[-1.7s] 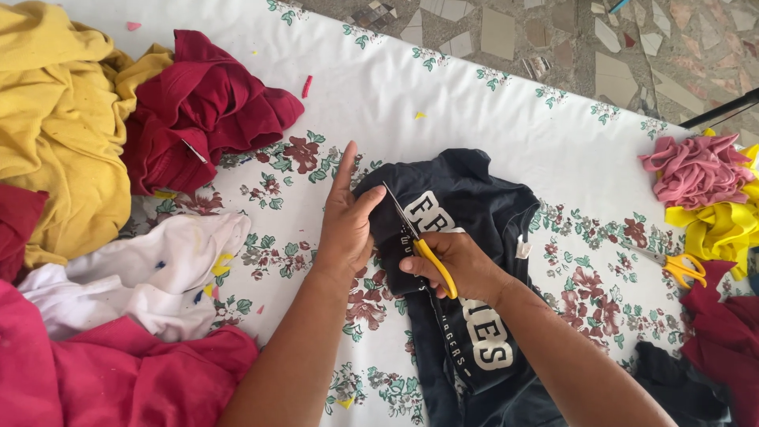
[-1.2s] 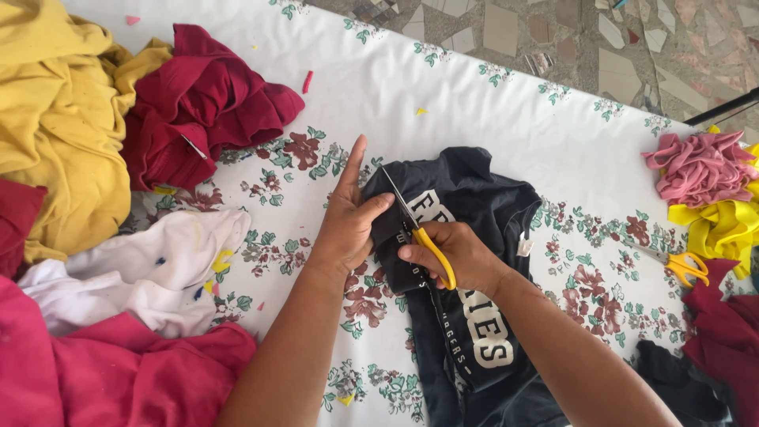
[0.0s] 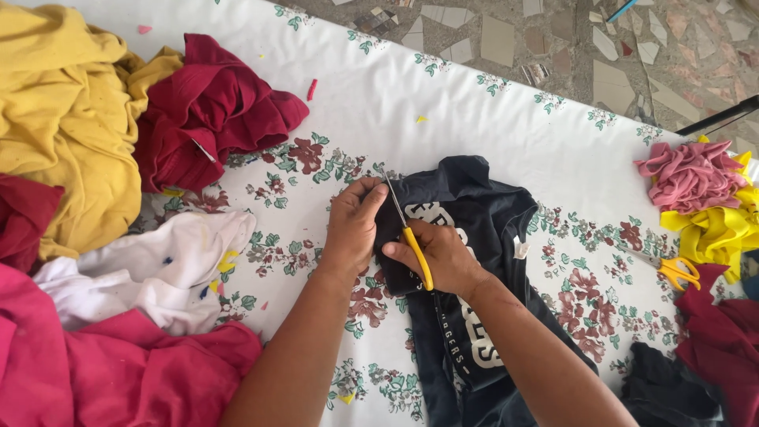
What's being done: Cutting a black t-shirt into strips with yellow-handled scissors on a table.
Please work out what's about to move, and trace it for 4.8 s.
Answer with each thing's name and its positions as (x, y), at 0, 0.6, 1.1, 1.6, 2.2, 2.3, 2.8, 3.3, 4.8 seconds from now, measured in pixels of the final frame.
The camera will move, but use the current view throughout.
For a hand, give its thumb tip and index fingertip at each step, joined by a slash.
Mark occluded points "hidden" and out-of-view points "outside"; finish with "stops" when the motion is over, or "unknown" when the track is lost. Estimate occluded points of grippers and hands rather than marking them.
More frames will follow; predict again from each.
yellow-handled scissors: (407, 231) (409, 232) (425, 219) (464, 255) (576, 368) (636, 373) outside (586, 376) (489, 370)
black printed t-shirt: (480, 255) (488, 263) (493, 255) (506, 287) (506, 287) (506, 287) (475, 279) (449, 269) (466, 250)
black fabric strip: (398, 273) (397, 276) (402, 267) (426, 285) (514, 344) (560, 361) (720, 374) hidden hidden
left hand: (384, 185)/(384, 190) (392, 194)/(392, 195) (386, 179)/(386, 179) (426, 206)/(402, 212) (507, 273)/(493, 273) (530, 327)/(519, 326) (538, 358)/(555, 349) (442, 268)/(429, 227) (467, 359)/(446, 357)
right hand: (389, 248)/(405, 253) (389, 250)/(406, 254) (403, 234)/(411, 238) (437, 271)/(438, 241) (548, 388)/(543, 351) (600, 393)/(598, 356) (747, 383)/outside (550, 383)/(595, 350) (478, 389)/(490, 354)

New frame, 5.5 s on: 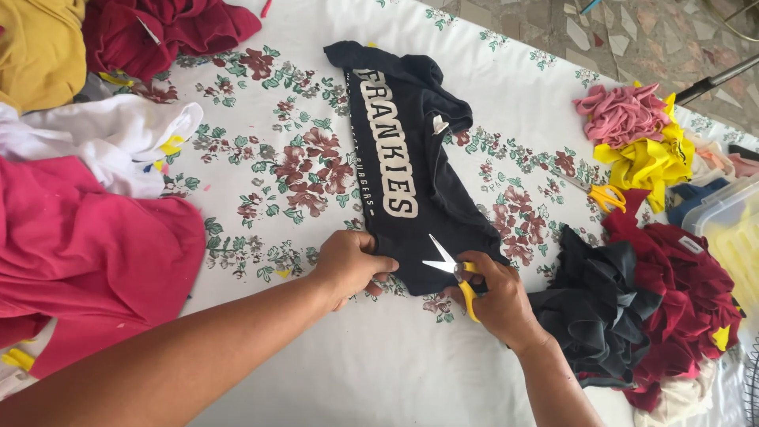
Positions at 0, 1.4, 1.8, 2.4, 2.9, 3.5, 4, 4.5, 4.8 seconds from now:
yellow-handled scissors: (460, 273) (439, 306) (436, 308) (431, 313) (429, 311) (429, 313) (431, 305) (435, 298) (437, 297)
left hand: (392, 268)/(389, 266) (417, 271)/(419, 259) (414, 273)/(420, 260) (411, 274)/(416, 258) (412, 280)/(417, 264) (414, 291)/(419, 273) (414, 290)/(419, 283) (416, 293)/(423, 293) (418, 301)/(417, 301)
right hand: (451, 297)/(460, 260) (415, 331)/(429, 334) (414, 327)/(429, 344) (410, 329)/(425, 350) (413, 327)/(429, 355) (409, 329)/(424, 354) (411, 319)/(425, 348) (416, 307)/(434, 345) (418, 300)/(428, 329)

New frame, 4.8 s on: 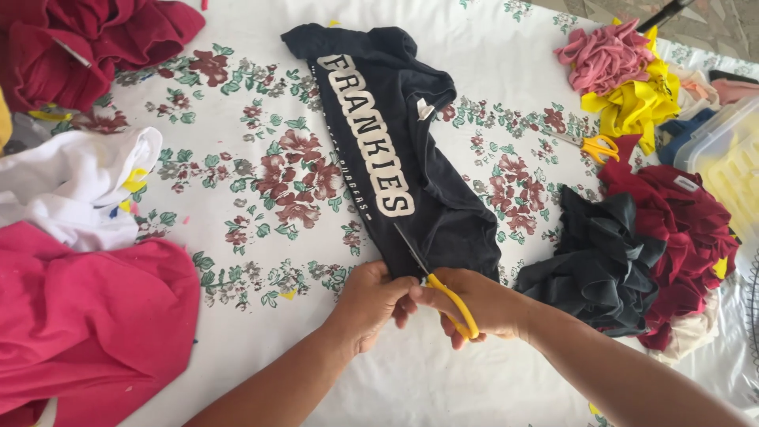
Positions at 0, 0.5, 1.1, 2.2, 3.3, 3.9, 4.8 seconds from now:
yellow-handled scissors: (432, 280) (427, 278) (429, 283) (425, 266) (411, 248) (402, 234) (397, 231)
left hand: (413, 285)/(412, 285) (400, 274)/(409, 262) (391, 290)/(406, 270) (395, 304)/(405, 285) (397, 306)/(410, 284) (396, 303)/(412, 279) (398, 304)/(415, 275)
right hand: (415, 288)/(428, 312) (408, 294)/(427, 308) (412, 300)/(429, 318) (405, 273)/(421, 300) (393, 258)/(407, 279) (380, 239)/(398, 266) (378, 243)/(397, 261)

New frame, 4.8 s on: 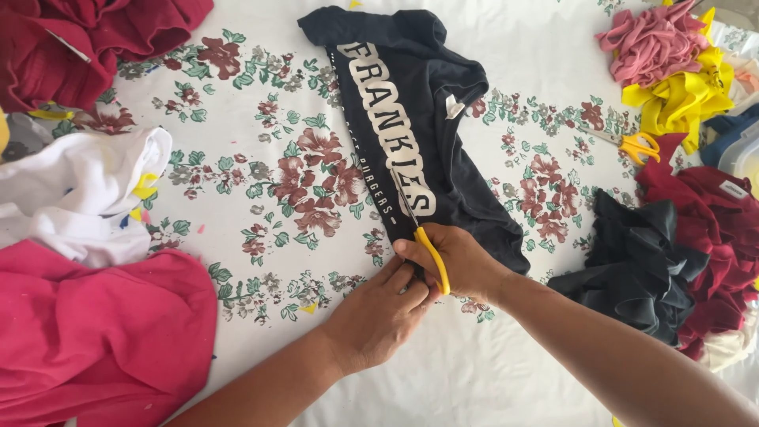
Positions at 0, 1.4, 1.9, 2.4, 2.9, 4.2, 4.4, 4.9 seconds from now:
yellow-handled scissors: (420, 232) (424, 222) (424, 223) (425, 253) (426, 254) (421, 240) (417, 230) (414, 233)
black printed t-shirt: (417, 149) (415, 149) (418, 151) (412, 165) (412, 169) (412, 178) (411, 170) (411, 169)
left hand: (419, 310)/(438, 281) (404, 173)/(392, 162) (401, 179)/(391, 168) (408, 217)/(380, 180) (402, 221)/(398, 206) (403, 247)/(406, 219) (407, 248)/(405, 215) (398, 252)/(407, 242)
right hand: (399, 246)/(418, 264) (410, 233)/(420, 251) (407, 235)/(415, 252) (411, 266)/(418, 286) (411, 267)/(423, 291) (398, 251)/(411, 274) (395, 241)/(411, 266) (391, 242)/(402, 266)

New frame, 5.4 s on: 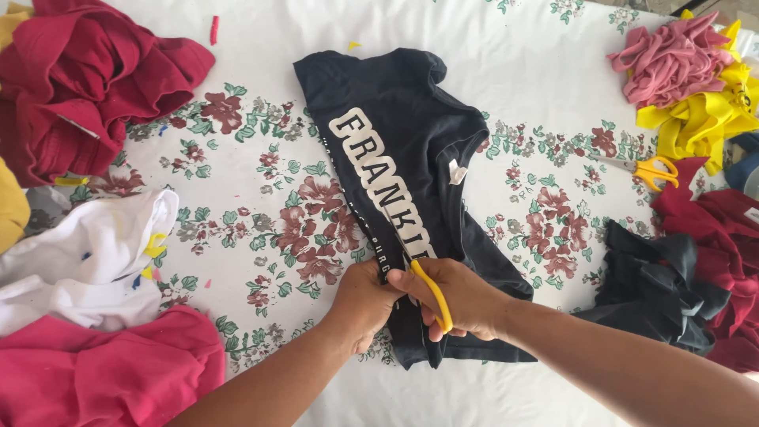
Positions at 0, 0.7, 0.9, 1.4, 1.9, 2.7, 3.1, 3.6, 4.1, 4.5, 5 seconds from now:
yellow-handled scissors: (415, 264) (408, 251) (403, 241) (402, 249) (406, 245) (404, 238) (401, 233) (395, 220) (386, 204) (379, 197) (378, 184)
left hand: (405, 283)/(408, 282) (404, 292)/(403, 289) (405, 300)/(410, 299) (395, 289)/(386, 299) (384, 248)/(389, 226) (383, 250)/(380, 241) (383, 251)/(381, 242) (376, 254)/(386, 239) (383, 259)/(392, 242) stops
right hand: (393, 273)/(410, 301) (386, 264)/(404, 286) (379, 250)/(398, 268) (381, 261)/(397, 274) (384, 258)/(401, 273) (386, 249)/(399, 266) (381, 245)/(395, 263) (377, 232)/(390, 251) (363, 208)/(380, 232) (354, 205)/(372, 226) (354, 190)/(376, 211)

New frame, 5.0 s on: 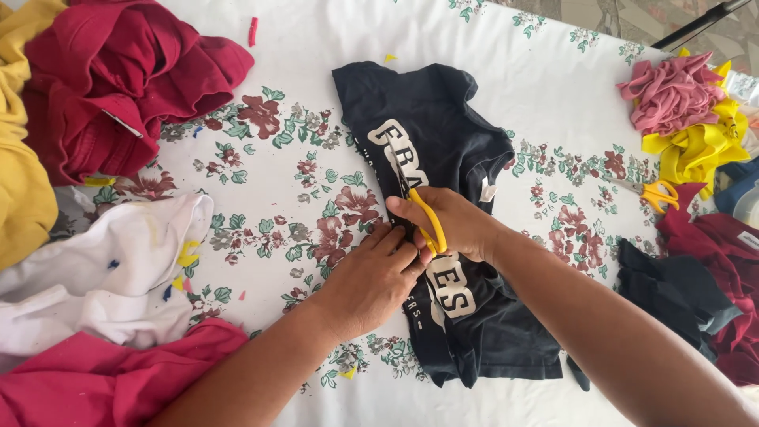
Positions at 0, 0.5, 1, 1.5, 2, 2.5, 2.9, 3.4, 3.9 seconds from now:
yellow-handled scissors: (413, 195) (412, 190) (410, 228) (407, 226) (411, 220) (412, 214) (412, 221) (407, 210) (404, 204)
black printed t-shirt: (451, 213) (450, 216) (441, 217) (436, 215) (433, 212) (436, 219) (432, 213) (434, 218) (437, 225)
left hand: (417, 273)/(424, 256) (419, 275)/(426, 257) (393, 161)/(373, 149) (380, 169)/(325, 136) (381, 173)/(322, 135) (383, 181)/(320, 136) (366, 160)/(300, 123) (372, 165)/(305, 125) (374, 173)/(305, 124)
right hand: (390, 200)/(408, 221) (389, 195)/(405, 216) (395, 247)/(406, 253) (384, 250)/(407, 254) (393, 247)/(410, 250) (396, 239)/(413, 247) (396, 248)/(411, 251) (392, 230)/(402, 237) (388, 227)/(399, 234)

